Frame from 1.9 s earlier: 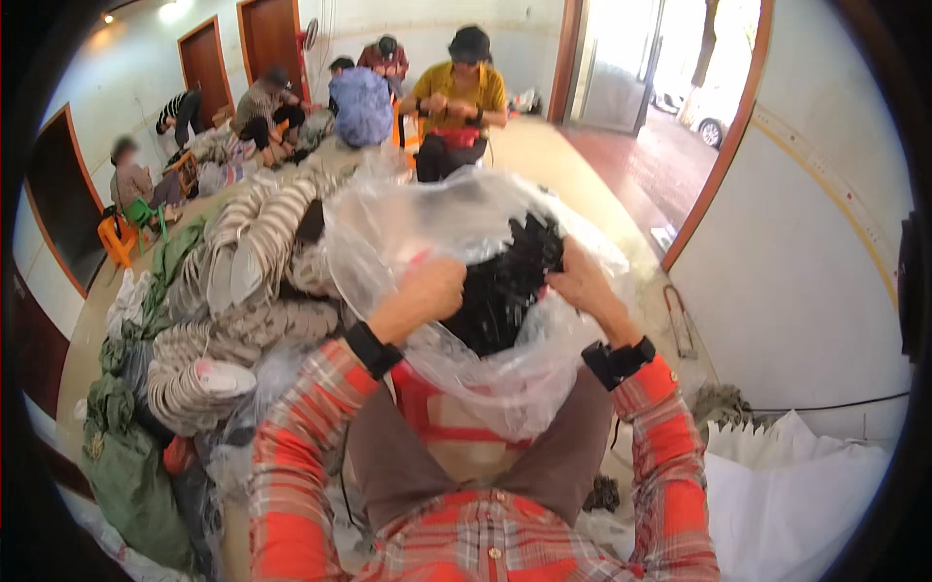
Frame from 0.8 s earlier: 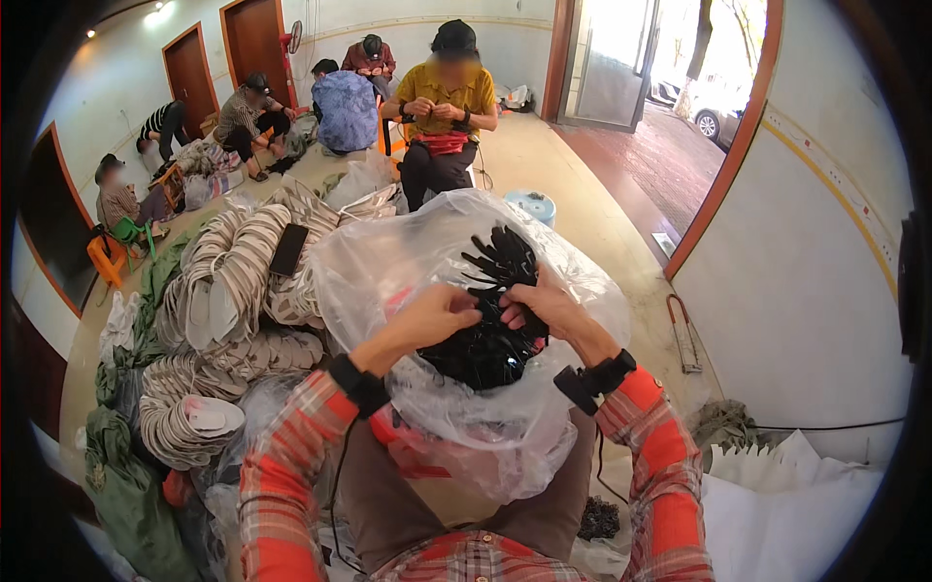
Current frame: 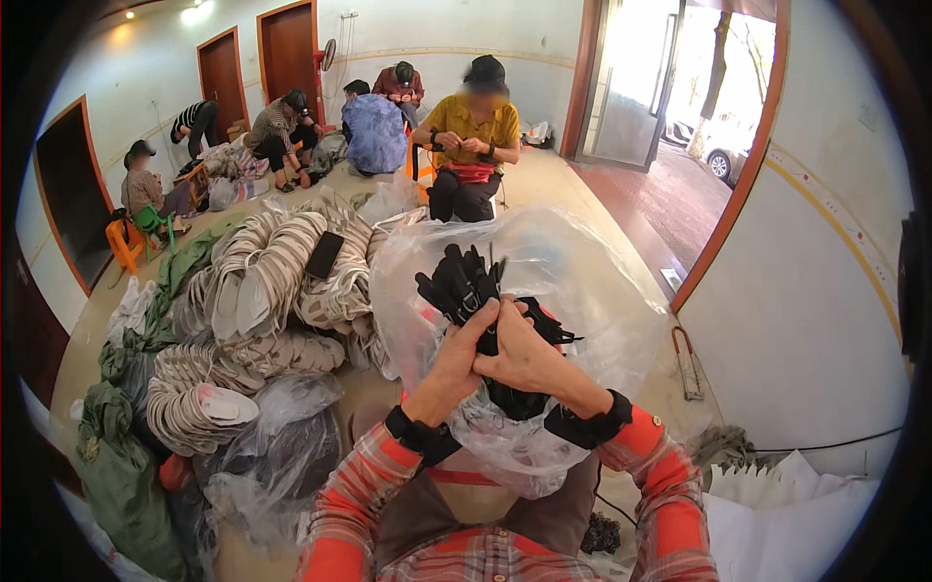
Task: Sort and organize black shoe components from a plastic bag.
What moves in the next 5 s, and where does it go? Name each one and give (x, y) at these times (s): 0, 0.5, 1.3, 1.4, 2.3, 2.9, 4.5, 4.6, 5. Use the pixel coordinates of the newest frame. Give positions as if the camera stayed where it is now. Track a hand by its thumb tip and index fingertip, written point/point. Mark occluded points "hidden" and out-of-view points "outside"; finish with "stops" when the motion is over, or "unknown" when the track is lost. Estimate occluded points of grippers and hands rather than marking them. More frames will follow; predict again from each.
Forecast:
bundle of black buckle straps: (467, 292) (518, 355) (481, 290) (486, 288) (486, 323) (487, 328) (459, 482) (461, 478) (485, 482)
left hand: (491, 302)/(510, 300) (512, 357)/(532, 371) (499, 313)/(499, 314) (501, 316)/(500, 313) (507, 359)/(505, 342) (512, 364)/(511, 351) (497, 539)/(502, 525) (497, 534)/(503, 520) (497, 535)/(509, 522)
right hand: (475, 355)/(493, 312) (534, 277)/(517, 263) (527, 315)/(526, 311) (532, 303)/(524, 294) (510, 354)/(513, 334) (524, 347)/(533, 317) (513, 546)/(500, 508) (511, 541)/(501, 509) (504, 488)/(515, 476)

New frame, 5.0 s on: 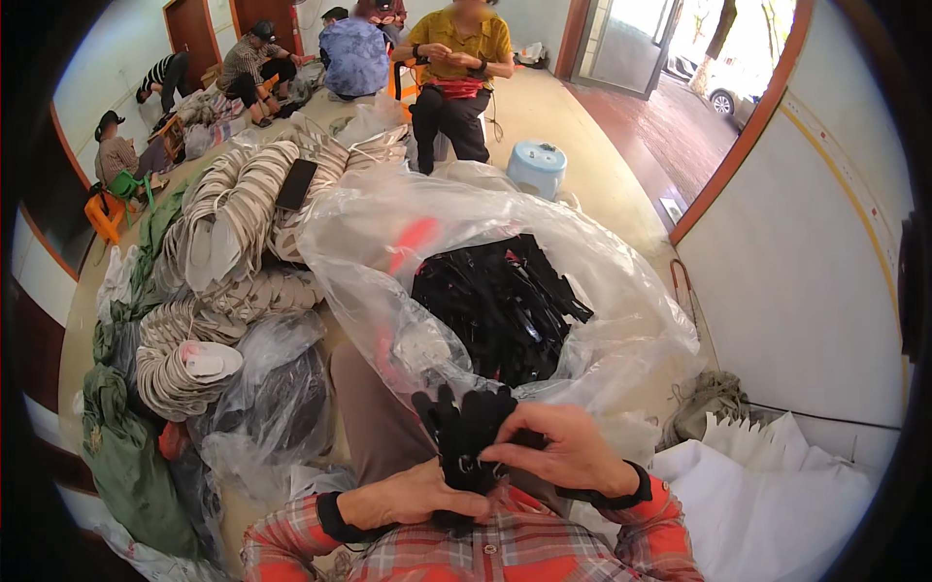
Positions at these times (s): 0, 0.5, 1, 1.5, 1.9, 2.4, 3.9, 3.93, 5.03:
bundle of black buckle straps: (469, 444) (511, 489) (449, 253) (399, 235) (401, 244) (437, 261) (388, 261) (392, 260) (414, 317)
left hand: (484, 505)/(498, 487) (509, 532)/(517, 495) (469, 302)/(466, 268) (422, 263)/(425, 255) (420, 270)/(425, 262) (473, 279)/(477, 278) (419, 266)/(424, 268) (418, 264)/(424, 266) (409, 372)/(414, 330)
right hand: (491, 454)/(504, 439) (475, 488)/(431, 461) (499, 239)/(491, 232) (471, 226)/(468, 219) (454, 218)/(447, 208) (465, 241)/(475, 237) (501, 252)/(493, 238) (505, 255)/(495, 237) (456, 397)/(444, 359)

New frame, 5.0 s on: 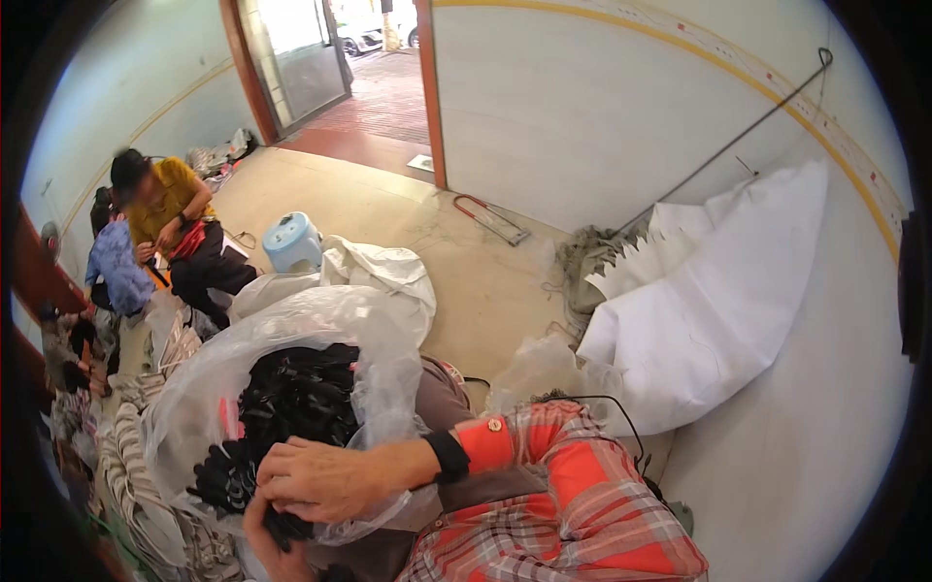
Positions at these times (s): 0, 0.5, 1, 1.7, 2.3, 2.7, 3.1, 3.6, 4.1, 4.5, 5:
bundle of black buckle straps: (240, 485) (312, 553) (360, 548) (428, 554) (307, 541) (314, 523) (315, 520) (318, 532) (244, 552) outside outside
clear plastic bag of black straps: (288, 403) (288, 403) (288, 403) (288, 403) (288, 403) (288, 403) (288, 403) (288, 403) (300, 433) (280, 448) (293, 432)
left hand: (283, 516)/(261, 486) outside/(426, 566) (397, 554)/(392, 529) (419, 577)/(417, 545) (353, 553)/(351, 526) (349, 525)/(338, 495) (353, 523)/(342, 500) (361, 537)/(342, 511) (271, 533)/(255, 526) outside/(225, 564) outside
right hand: (309, 513)/(272, 498) (332, 567)/(264, 506) (391, 568)/(310, 542) (318, 517)/(315, 524) (348, 520)/(340, 519) (340, 505)/(335, 508) (345, 501)/(336, 500) (356, 529)/(338, 509) (417, 532)/(390, 535) (382, 507)/(344, 482) (315, 348)/(310, 342)

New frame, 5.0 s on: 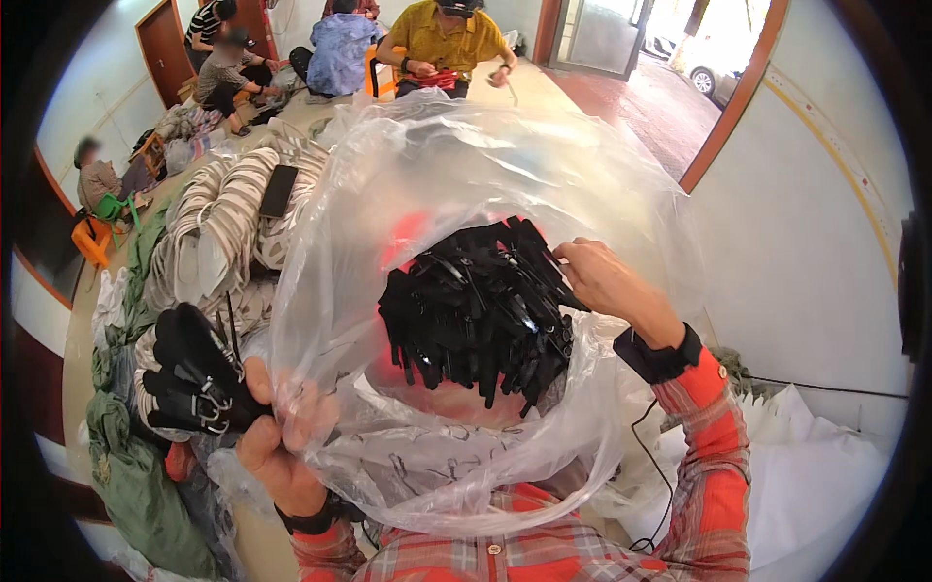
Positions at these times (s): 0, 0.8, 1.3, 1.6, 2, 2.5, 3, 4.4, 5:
bundle of black buckle straps: (201, 384) (212, 370) (217, 372) (213, 370) (212, 382) (197, 383) (198, 382) (195, 402) (205, 414)
left hand: (270, 423)/(256, 396) (285, 435)/(268, 404) (290, 439)/(279, 399) (287, 423)/(273, 393) (284, 437)/(272, 400) (267, 424)/(255, 402) (258, 419)/(255, 421) (270, 452)/(257, 430) (291, 471)/(263, 452)
right hand: (565, 268)/(558, 258) (543, 269)/(552, 262) (525, 276)/(523, 259) (535, 270)/(539, 254) (548, 272)/(553, 254) (566, 316)/(555, 321) (539, 267)/(540, 260) (567, 534)/(524, 509) (585, 456)/(570, 445)

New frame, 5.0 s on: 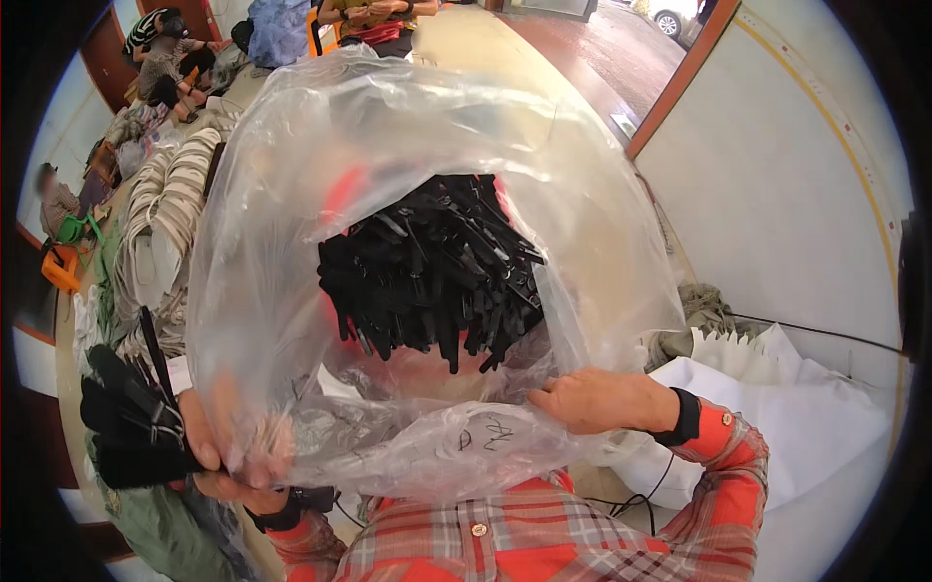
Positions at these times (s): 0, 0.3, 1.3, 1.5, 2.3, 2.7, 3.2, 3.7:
bundle of black buckle straps: (143, 425) (150, 414) (141, 432) (135, 427) (105, 423) (106, 415) hidden hidden
clear plastic bag of black straps: (430, 279) (438, 277) (451, 283) (447, 293) (342, 315) (415, 317) (407, 227) (427, 184)
single black buckle strap: hidden hidden hidden (577, 351) (412, 233) hidden hidden hidden
left hand: (235, 473)/(206, 456) (230, 465)/(213, 451) (236, 491)/(209, 449) (215, 479)/(196, 443) (183, 481)/(167, 447) (182, 474)/(166, 436) (71, 128)/(79, 92) unknown
right hand: (568, 412)/(550, 401) (524, 388)/(501, 363) (538, 380)/(535, 372) (571, 371)/(568, 357) (486, 272)/(445, 258) (620, 253)/(645, 192) outside outside

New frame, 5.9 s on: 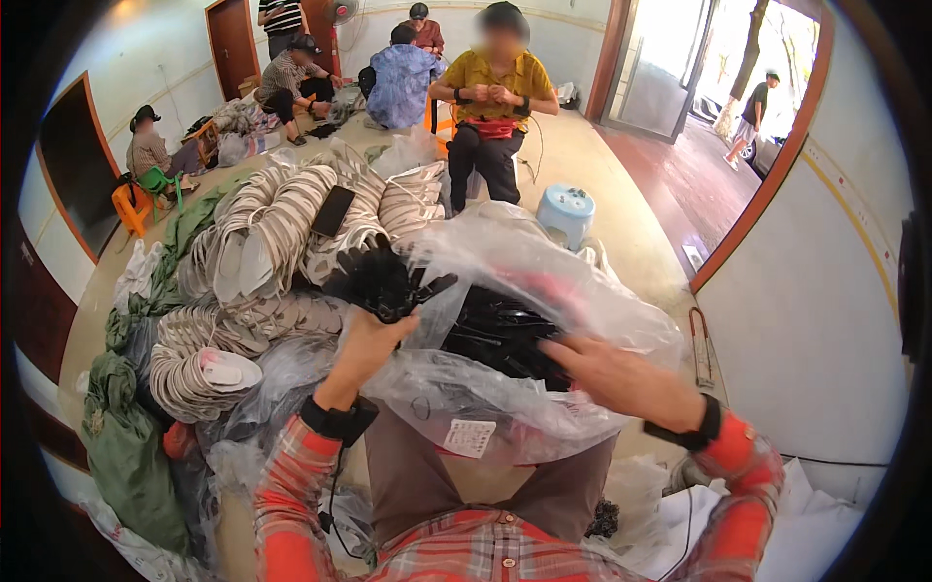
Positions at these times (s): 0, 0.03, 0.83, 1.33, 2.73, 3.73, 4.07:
bundle of black buckle straps: (382, 287) (386, 286) (327, 257) (346, 256) (332, 419) (299, 254) (211, 196)
clear plastic bag of black straps: (510, 342) (507, 342) (493, 307) (491, 328) (488, 364) (488, 360) (477, 310)
left hand: (414, 322)/(410, 302) (418, 324)/(414, 304) (372, 284)/(362, 272) (376, 276)/(372, 267) (362, 426)/(351, 407) (333, 274)/(341, 259) (253, 167)/(268, 160)
right hand: (606, 367)/(573, 336) (578, 357)/(543, 321) (516, 266)/(518, 255) (542, 237)/(541, 232) (458, 486)/(446, 450) (573, 316)/(592, 269) (600, 192)/(588, 186)

